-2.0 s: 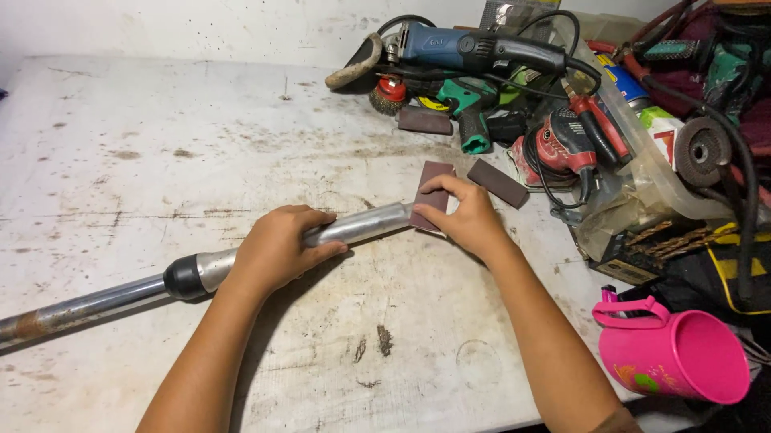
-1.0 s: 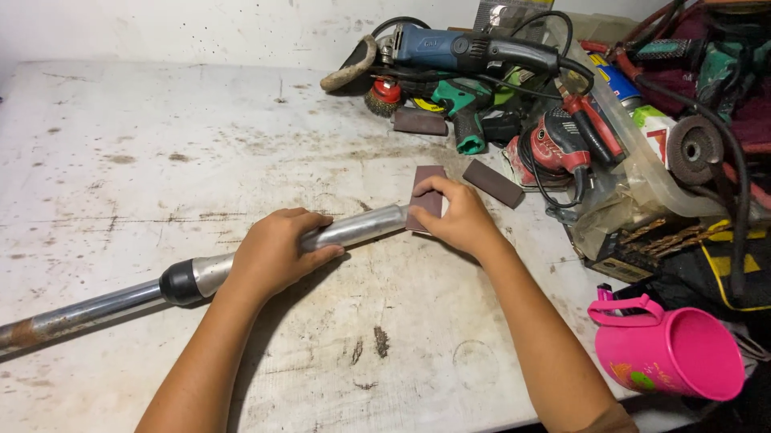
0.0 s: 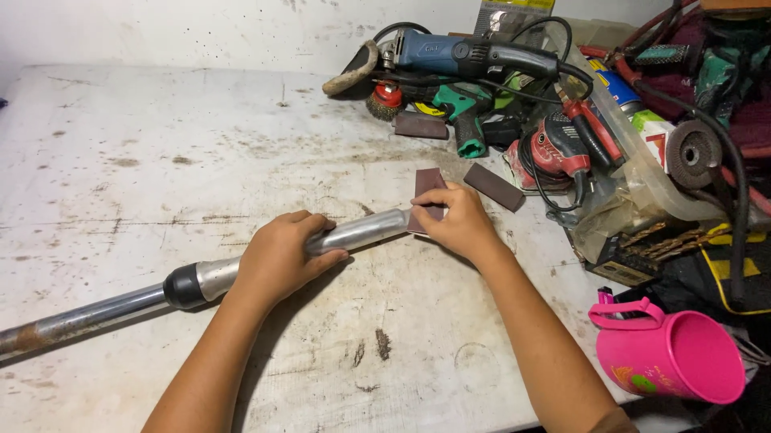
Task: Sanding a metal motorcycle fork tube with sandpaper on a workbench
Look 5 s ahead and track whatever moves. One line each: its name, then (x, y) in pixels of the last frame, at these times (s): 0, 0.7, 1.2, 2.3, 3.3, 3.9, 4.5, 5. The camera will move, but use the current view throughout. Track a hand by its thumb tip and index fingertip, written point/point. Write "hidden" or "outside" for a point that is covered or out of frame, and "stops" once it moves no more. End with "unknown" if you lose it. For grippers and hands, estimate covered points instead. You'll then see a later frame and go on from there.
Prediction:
maroon sandpaper piece: (426, 201) (420, 212) (416, 207) (416, 219) (423, 203) (416, 214) (410, 221) (411, 222)
right hand: (420, 212)/(416, 204) (410, 226)/(414, 191) (411, 210)/(401, 195) (407, 224)/(404, 211) (416, 202)/(413, 192) (408, 216)/(404, 202) (401, 224)/(398, 207) (402, 227)/(397, 209)

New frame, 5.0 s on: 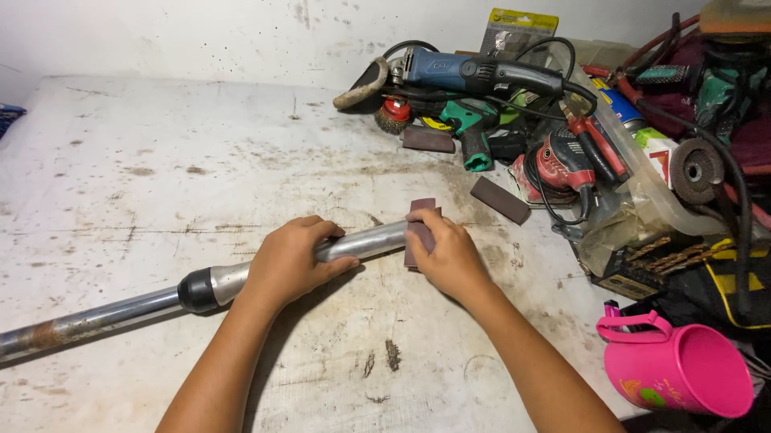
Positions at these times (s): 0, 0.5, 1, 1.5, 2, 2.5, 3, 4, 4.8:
maroon sandpaper piece: (420, 232) (422, 230) (418, 227) (424, 224) (433, 218) (427, 214) (427, 215) (394, 237) (419, 217)
right hand: (411, 236)/(406, 219) (412, 236)/(412, 218) (409, 234)/(409, 215) (412, 235)/(414, 217) (422, 224)/(425, 207) (416, 221)/(419, 203) (415, 220)/(420, 200) (380, 245)/(382, 224) (408, 217)/(413, 202)

